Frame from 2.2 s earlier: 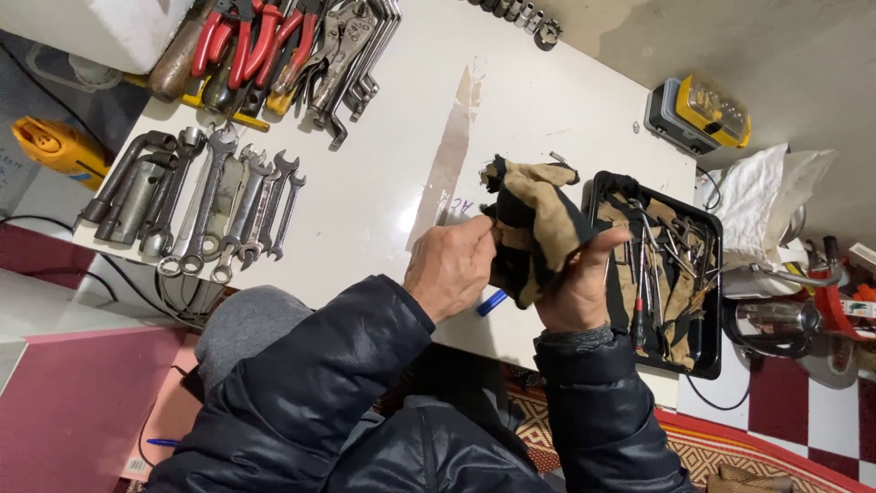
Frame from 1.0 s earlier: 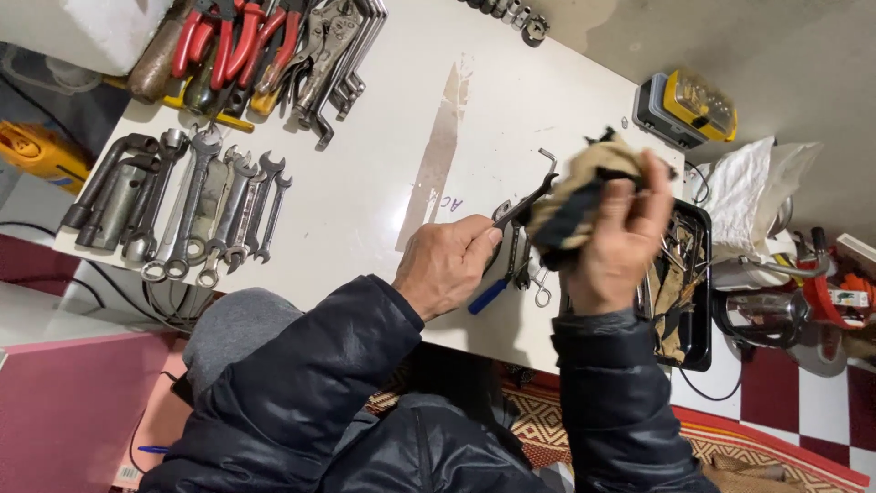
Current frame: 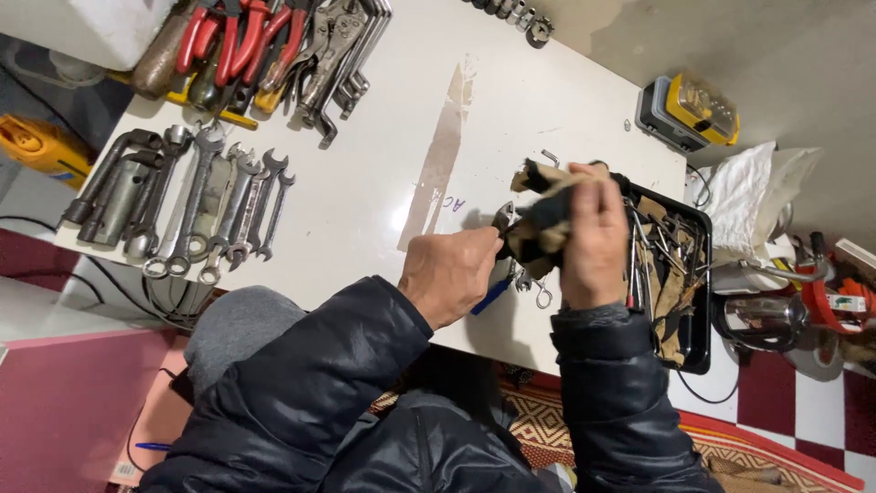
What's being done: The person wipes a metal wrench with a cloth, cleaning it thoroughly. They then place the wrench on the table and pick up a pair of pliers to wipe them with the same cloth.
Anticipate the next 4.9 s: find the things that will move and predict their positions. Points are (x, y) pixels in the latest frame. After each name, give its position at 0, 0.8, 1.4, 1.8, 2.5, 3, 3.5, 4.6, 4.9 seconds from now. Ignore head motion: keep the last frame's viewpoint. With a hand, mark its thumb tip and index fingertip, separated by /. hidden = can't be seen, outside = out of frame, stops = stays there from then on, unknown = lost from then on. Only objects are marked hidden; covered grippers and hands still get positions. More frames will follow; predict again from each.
tan and black striped cloth: (545, 216) (553, 224) (536, 226) (557, 224) (575, 231) (526, 234) (536, 224) (544, 219) (548, 216)
small open-end metal wrench: (500, 244) (513, 229) (506, 236) (528, 222) (541, 232) hidden hidden (512, 245) (506, 236)
left hand: (497, 240)/(480, 260) (485, 248)/(489, 251) (488, 244)/(493, 248) (503, 239)/(517, 224) (513, 246)/(529, 229) (485, 252)/(510, 259) (503, 248)/(520, 260) (501, 250)/(507, 269) (492, 236)/(495, 258)
right hand: (588, 173)/(568, 162) (583, 183)/(572, 197) (562, 186)/(560, 192) (590, 202)/(581, 175) (633, 198)/(600, 187) (531, 210)/(562, 178) (550, 193)/(564, 178) (569, 178)/(579, 176) (581, 186)/(571, 175)

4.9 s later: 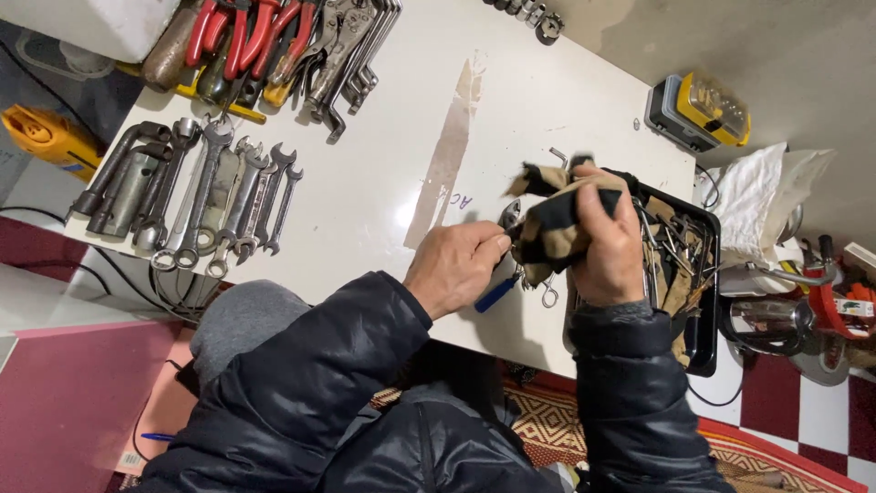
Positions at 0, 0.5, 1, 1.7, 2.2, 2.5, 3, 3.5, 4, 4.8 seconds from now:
tan and black striped cloth: (554, 216) (554, 267) (567, 229) (556, 234) (546, 235) (563, 241) (572, 230) (566, 241) (559, 228) (580, 236)
small open-end metal wrench: (512, 236) (517, 248) (526, 246) (525, 250) (525, 253) (525, 255) (526, 254) (526, 253) (526, 245) (525, 232)
left hand: (498, 236)/(501, 258) (494, 241)/(497, 255) (516, 249)/(520, 267) (515, 249)/(522, 268) (511, 250)/(528, 256) (517, 261)/(535, 252) (507, 241)/(524, 232) (517, 265)/(529, 248) (502, 241)/(520, 224) (508, 250)/(524, 231)
right hand: (588, 186)/(578, 174) (557, 265)/(546, 239) (597, 197)/(606, 190) (554, 207)/(577, 191) (544, 221)/(559, 193) (579, 204)/(585, 202) (603, 212)/(588, 205) (590, 195)/(586, 193) (579, 212)/(595, 173) (633, 209)/(609, 190)

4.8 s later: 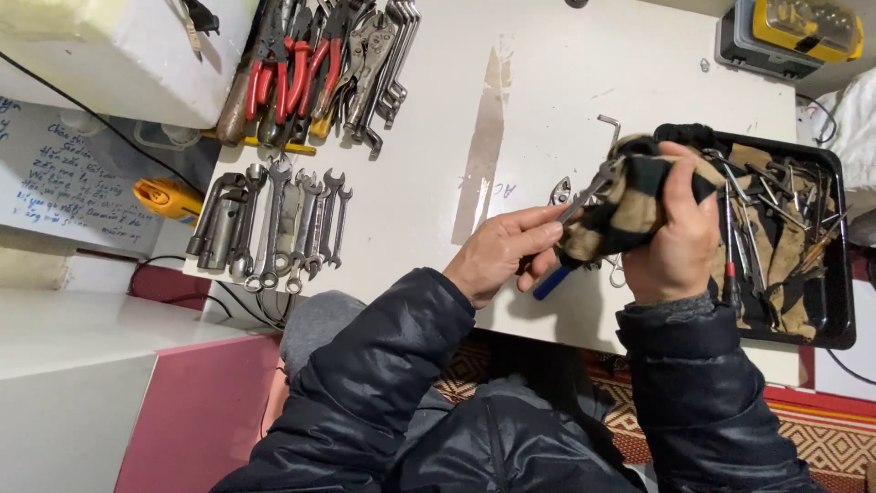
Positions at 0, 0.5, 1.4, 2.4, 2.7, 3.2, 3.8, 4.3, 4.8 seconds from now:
tan and black striped cloth: (630, 203) (608, 207) (589, 220) (621, 244) (610, 246) (592, 225) (603, 247) (623, 242) (592, 241)
small open-end metal wrench: (571, 210) (558, 221) (537, 240) (581, 242) (554, 210) hidden hidden (577, 246) (573, 241)
left hand: (553, 231)/(573, 210) (559, 243)/(575, 223) (527, 252)/(537, 229) (574, 260)/(585, 238) (536, 228)/(541, 206) (551, 250)/(562, 226) (551, 241)/(567, 216) (567, 260)/(576, 233) (545, 239)/(566, 222)
right hand: (683, 162)/(655, 149) (615, 172)/(629, 157) (604, 178)/(618, 160) (648, 199)/(664, 184) (677, 217)/(648, 196) (604, 191)/(624, 174) (644, 210)/(654, 169) (644, 186)/(647, 178) (606, 213)/(618, 179)

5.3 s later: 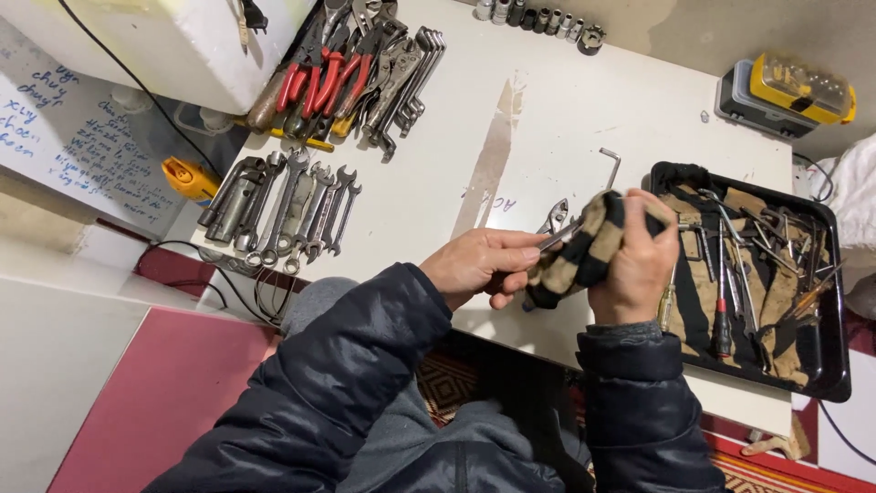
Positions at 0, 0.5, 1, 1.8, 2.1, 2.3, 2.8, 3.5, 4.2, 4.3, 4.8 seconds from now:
tan and black striped cloth: (586, 244) (559, 242) (594, 262) (561, 264) (581, 241) (540, 242) (576, 252) (558, 252) (553, 252) (554, 255) (581, 250)
small open-end metal wrench: (550, 240) (550, 244) (549, 248) (538, 242) (536, 231) (536, 233) (534, 237) (530, 247) (534, 243) stops
left hand: (535, 253)/(551, 236) (530, 253)/(548, 243) (527, 252)/(547, 247) (533, 235)/(541, 250) (523, 228)/(539, 235) (525, 235)/(538, 248) (517, 233)/(535, 252) (521, 238)/(535, 259) (530, 244)/(534, 262) stops
right hand: (627, 193)/(634, 189) (564, 210)/(576, 192) (635, 203)/(624, 198) (604, 208)/(602, 205) (644, 199)/(626, 190) (544, 211)/(557, 196) (625, 195)/(617, 208) (554, 217)/(561, 208) (528, 227)/(552, 199) (540, 229)/(549, 215) (628, 208)/(631, 210)

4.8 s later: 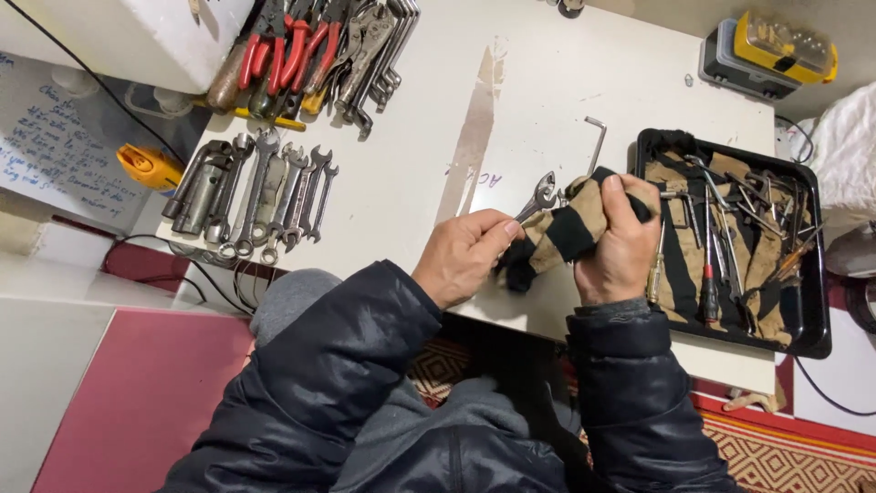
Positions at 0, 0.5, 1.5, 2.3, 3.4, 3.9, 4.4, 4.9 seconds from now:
tan and black striped cloth: (568, 226) (541, 235) (534, 231) (533, 217) (550, 229) (543, 218) (558, 241) (545, 234)
left hand: (511, 224)/(520, 241) (515, 229)/(521, 245) (512, 230)/(517, 252) (504, 222)/(514, 243) (513, 232)/(520, 244) (516, 231)/(513, 235) (514, 224)/(522, 243) (514, 227)/(525, 224)
right hand: (616, 180)/(618, 182) (538, 203)/(544, 185) (543, 192)/(544, 186) (516, 201)/(526, 183) (561, 189)/(575, 180) (532, 195)/(553, 188) (561, 208)/(583, 196) (536, 214)/(556, 197)

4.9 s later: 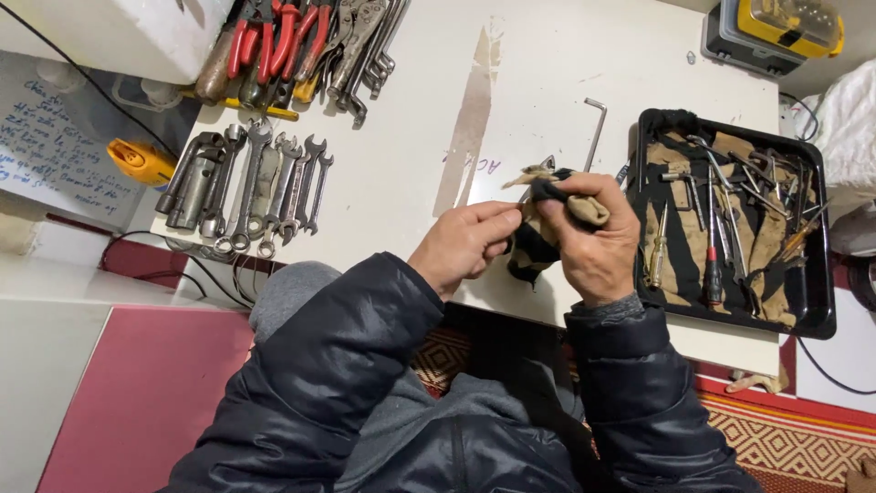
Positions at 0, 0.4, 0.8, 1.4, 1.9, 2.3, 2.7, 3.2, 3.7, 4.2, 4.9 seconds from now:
tan and black striped cloth: (545, 219) (551, 220) (551, 218) (551, 214) (564, 221) (534, 210) (554, 214) (534, 207) (542, 226) (570, 215) (542, 215)
small open-end metal wrench: (521, 205) (525, 213) (526, 217) (524, 224) (515, 205) (516, 203) (517, 201) (519, 203) (521, 205) stops
left hand: (513, 212)/(524, 208) (513, 218)/(527, 223) (520, 229)/(529, 227) (521, 237)/(530, 226) (504, 224)/(510, 203) (502, 223)/(513, 200) (499, 221)/(510, 199) (499, 223)/(513, 202) (513, 228)/(515, 206) (516, 224)/(521, 211) (516, 221)/(521, 207)
right hand: (536, 199)/(557, 180) (545, 205)/(558, 190) (573, 176)/(585, 171) (557, 188)/(566, 184) (579, 171)/(590, 159) (532, 184)/(536, 180) (595, 170)/(599, 162) (540, 179)/(543, 182) (565, 177)/(566, 198) (621, 169)/(610, 168) (554, 176)/(564, 162)

